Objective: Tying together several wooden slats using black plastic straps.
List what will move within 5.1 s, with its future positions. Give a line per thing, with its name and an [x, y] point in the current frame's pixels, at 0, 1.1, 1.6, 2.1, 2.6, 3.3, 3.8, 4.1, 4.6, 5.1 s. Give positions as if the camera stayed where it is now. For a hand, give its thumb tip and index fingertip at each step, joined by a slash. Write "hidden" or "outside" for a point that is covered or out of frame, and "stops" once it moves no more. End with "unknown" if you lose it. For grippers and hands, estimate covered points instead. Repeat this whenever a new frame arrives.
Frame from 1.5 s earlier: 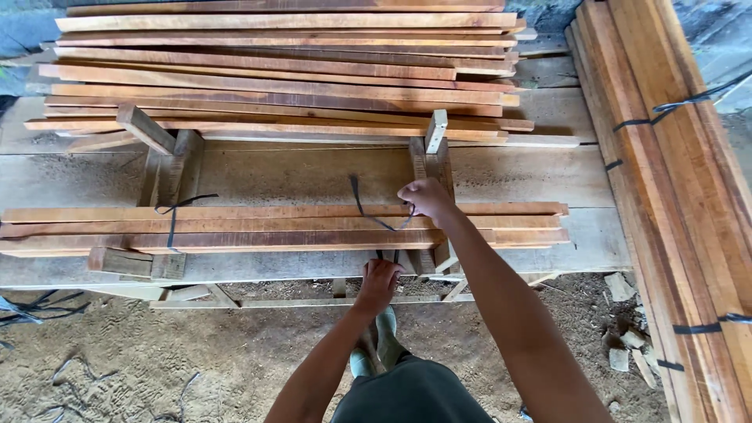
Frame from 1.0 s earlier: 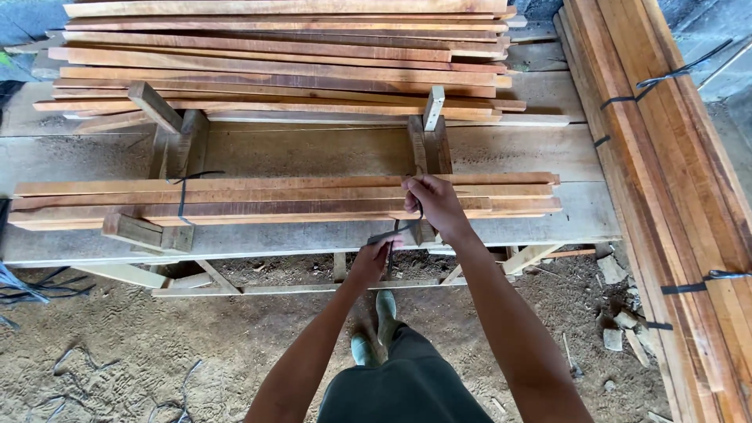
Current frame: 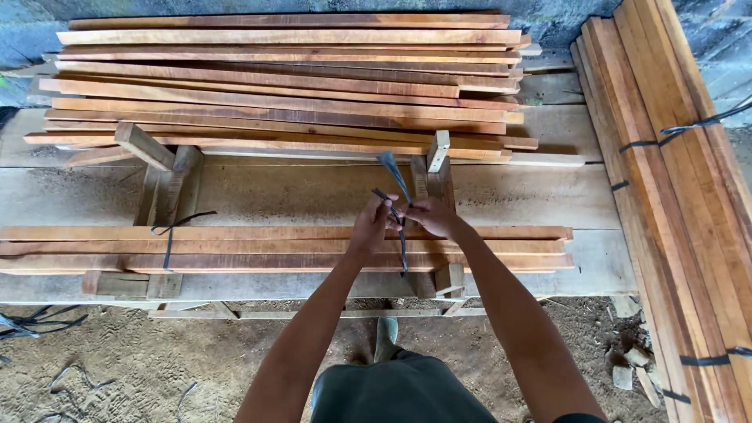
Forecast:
black plastic strap: [401, 229] [399, 227] [397, 224] [400, 233] [387, 235] [395, 219] [397, 218] [395, 217] [397, 222] [400, 226]
left hand: [387, 203]/[397, 196] [395, 210]/[394, 208] [396, 211]/[394, 208] [405, 226]/[401, 213] [398, 217]/[391, 211] [391, 199]/[393, 185] [396, 193]/[401, 201] [393, 189]/[399, 195] [381, 202]/[387, 205] [385, 205]/[387, 212]
right hand: [404, 212]/[403, 220] [407, 200]/[404, 203] [404, 212]/[400, 207] [401, 207]/[398, 205] [402, 217]/[401, 213] [408, 202]/[411, 198] [411, 188]/[417, 192] [407, 193]/[406, 186] [411, 183]/[411, 191] [412, 191]/[414, 197]

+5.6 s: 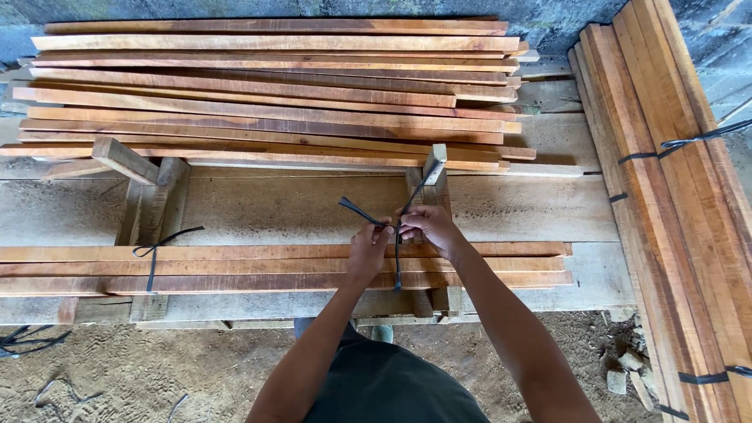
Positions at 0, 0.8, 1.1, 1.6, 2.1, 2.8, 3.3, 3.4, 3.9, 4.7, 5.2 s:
black plastic strap: [397, 247] [396, 251] [396, 251] [398, 252] [400, 260] [395, 264] [395, 256] [394, 260] stops
left hand: [390, 228]/[390, 223] [387, 239]/[379, 242] [391, 226]/[390, 226] [392, 215]/[400, 226] [391, 238]/[399, 254] [389, 260]/[393, 272] [376, 233]/[382, 249] [378, 231]/[381, 251] [376, 249]/[385, 267] [381, 241]/[384, 258] [379, 249]/[385, 264]
right hand: [401, 218]/[401, 217] [411, 207]/[411, 213] [400, 221]/[400, 223] [407, 194]/[400, 204] [403, 200]/[403, 202] [377, 203]/[381, 216] [398, 196]/[392, 201] [392, 194]/[395, 205] [379, 198]/[385, 211] [389, 195]/[391, 210] [373, 204]/[378, 217]

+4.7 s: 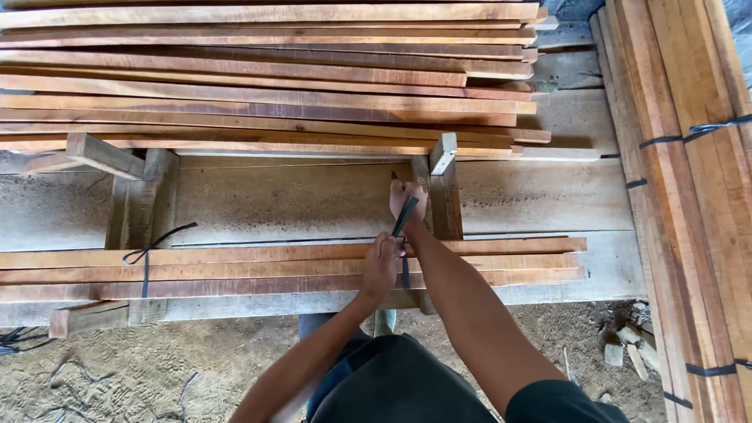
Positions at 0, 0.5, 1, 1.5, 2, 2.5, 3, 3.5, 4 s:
left hand: [395, 235]/[399, 253] [393, 244]/[400, 259] [396, 234]/[399, 246] [391, 241]/[394, 260] [395, 233]/[396, 250] [395, 250]/[393, 266] [398, 244]/[399, 258] [400, 217]/[390, 225] [386, 206]/[387, 212]
right hand: [400, 182]/[402, 199] [383, 192]/[389, 207] [396, 184]/[399, 199] [382, 190]/[390, 206] [384, 189]/[389, 205] [385, 191]/[390, 208] [385, 191]/[391, 208] [446, 216]/[448, 226] [423, 265]/[415, 257]

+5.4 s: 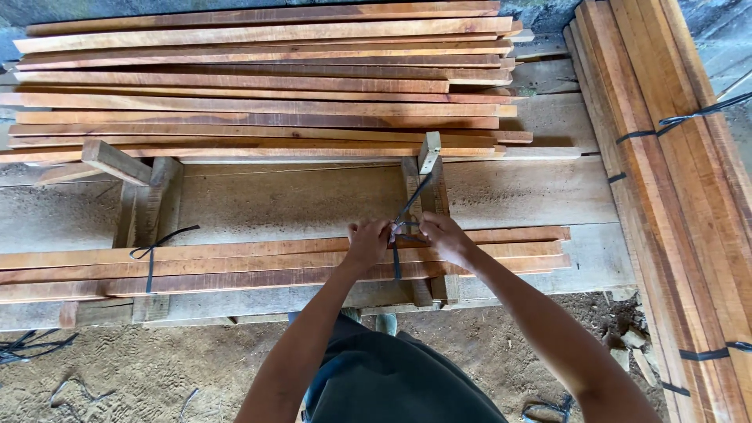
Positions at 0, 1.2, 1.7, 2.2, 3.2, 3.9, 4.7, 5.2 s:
left hand: [392, 226]/[392, 225] [394, 227]/[387, 228] [390, 231]/[385, 226] [387, 233]/[376, 224] [388, 233]/[375, 223] [384, 229]/[373, 229] [388, 232]/[384, 233] [384, 246]/[380, 250]
right hand: [425, 227]/[421, 237] [399, 236]/[389, 218] [421, 229]/[421, 227] [400, 237]/[392, 228] [397, 235]/[394, 231] [394, 229]/[392, 232] [389, 227]/[389, 231] [398, 227]/[398, 225]

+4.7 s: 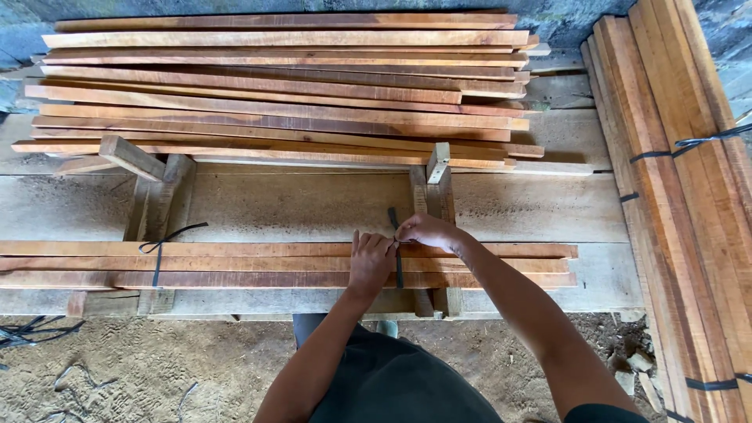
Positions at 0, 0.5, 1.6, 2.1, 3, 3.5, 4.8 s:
bundle of wooden slats: [280, 266] [280, 266] [280, 266] [280, 266] [275, 264] [264, 265] [277, 223]
black plastic strap: [398, 255] [396, 255] [395, 257] [405, 261] [404, 243] [405, 247] [416, 217]
left hand: [395, 244]/[391, 244] [390, 258]/[385, 262] [384, 248]/[386, 259] [331, 235]/[330, 236] [244, 256]/[233, 232] [236, 280]/[219, 240] [276, 214]/[268, 188]
right hand: [396, 239]/[396, 242] [405, 238]/[405, 236] [401, 216]/[409, 224] [399, 207]/[415, 212] [391, 247]/[409, 229] [380, 285]/[408, 243] [322, 217]/[337, 197]

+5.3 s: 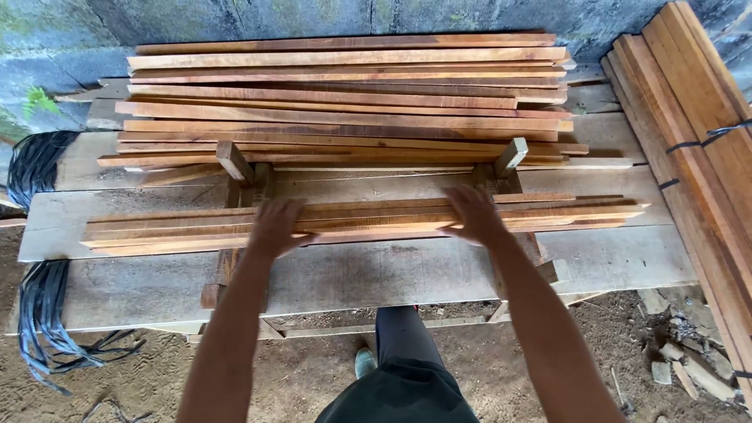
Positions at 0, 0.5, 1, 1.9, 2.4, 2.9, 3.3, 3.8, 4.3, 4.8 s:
bundle of wooden slats: [367, 222] [371, 225] [379, 223] [368, 226] [368, 242] [366, 235] [367, 224] stops
black plastic strap: hidden hidden hidden hidden [483, 259] [486, 255] [487, 241] [488, 224] hidden hidden
left hand: [316, 241]/[305, 203] [291, 246]/[270, 214] [314, 242]/[290, 211] [326, 244]/[297, 215] [324, 258]/[296, 229] [323, 239]/[307, 211] [319, 229]/[302, 204] [376, 236]/[374, 208] [306, 238]/[318, 206] [304, 239]/[319, 205]
right hand: [439, 233]/[441, 188] [463, 239]/[477, 200] [456, 236]/[476, 203] [457, 237]/[474, 209] [458, 253]/[476, 221] [455, 234]/[468, 202] [451, 217]/[468, 193] [387, 230]/[390, 202] [459, 244]/[454, 197] [464, 235]/[452, 195]

